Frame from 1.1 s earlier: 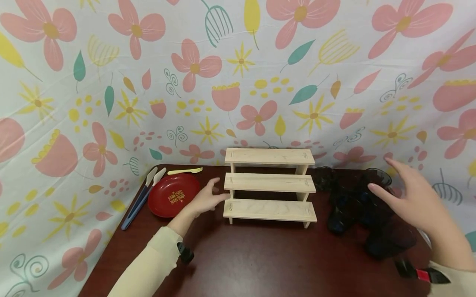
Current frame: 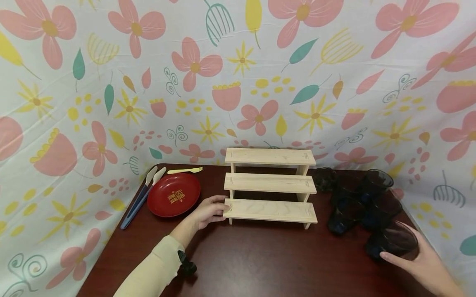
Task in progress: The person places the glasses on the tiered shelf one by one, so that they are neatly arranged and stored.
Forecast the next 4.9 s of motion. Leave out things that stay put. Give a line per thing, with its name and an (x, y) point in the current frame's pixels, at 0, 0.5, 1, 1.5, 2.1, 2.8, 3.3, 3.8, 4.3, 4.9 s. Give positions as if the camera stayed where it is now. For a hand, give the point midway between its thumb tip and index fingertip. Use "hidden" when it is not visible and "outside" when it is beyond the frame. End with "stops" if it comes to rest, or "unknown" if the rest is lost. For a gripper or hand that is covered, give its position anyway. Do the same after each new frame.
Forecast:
smoky blue-gray tumbler: (391, 241) (392, 244) (400, 238) (409, 217) (369, 177) (302, 145) (269, 139) (251, 139) stops
right hand: (400, 231) (394, 235) (404, 230) (412, 211) (374, 175) (309, 141) (275, 136) (257, 136) (256, 136) (292, 146)

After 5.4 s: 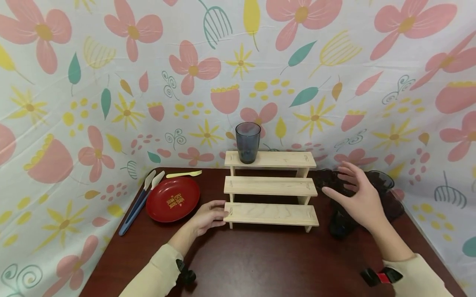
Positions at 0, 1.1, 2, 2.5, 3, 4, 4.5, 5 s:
smoky blue-gray tumbler: (344, 223) (344, 223) (349, 220) (348, 210) (345, 186) (308, 144) (296, 143) (295, 143)
right hand: (340, 175) (358, 214) (355, 217) (354, 208) (352, 183) (315, 142) (304, 140) (303, 140)

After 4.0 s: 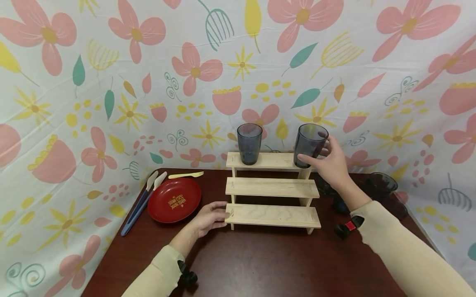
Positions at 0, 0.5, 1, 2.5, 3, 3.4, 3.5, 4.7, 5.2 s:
smoky blue-gray tumbler: (309, 145) (298, 145) stops
smoky blue-gray tumbler: (396, 207) (396, 207) (396, 207) (396, 207) (387, 215) (388, 214) (388, 214) (387, 203) (357, 194)
right hand: (317, 143) (305, 142) (305, 141) (395, 190) (393, 205) (383, 210) (386, 212) (390, 201) (364, 191)

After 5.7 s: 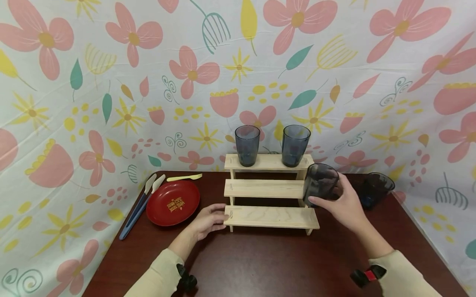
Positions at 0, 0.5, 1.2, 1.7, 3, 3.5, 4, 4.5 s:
smoky blue-gray tumbler: (320, 185) (285, 178) (252, 176) stops
right hand: (326, 183) (293, 176) (260, 174) (259, 173) (357, 182) (362, 191) (357, 194) (357, 195)

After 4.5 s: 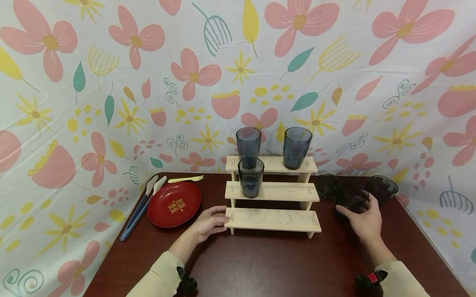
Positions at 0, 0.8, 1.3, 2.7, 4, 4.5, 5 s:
smoky blue-gray tumbler: (350, 199) (349, 184) (325, 179) (300, 179) stops
right hand: (360, 198) (356, 183) (333, 176) (320, 172) (393, 186) (386, 187) (384, 189)

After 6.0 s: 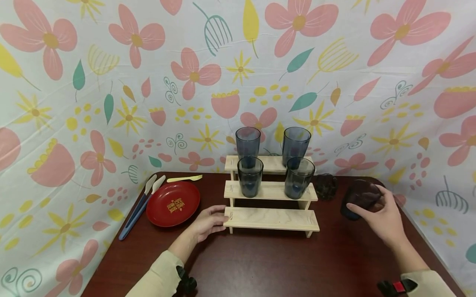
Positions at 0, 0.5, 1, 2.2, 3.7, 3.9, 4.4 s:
smoky blue-gray tumbler: (361, 200) (334, 204) (301, 207) (254, 208) stops
right hand: (370, 195) (341, 198) (308, 202) (261, 207) (301, 213) (324, 209) (345, 187)

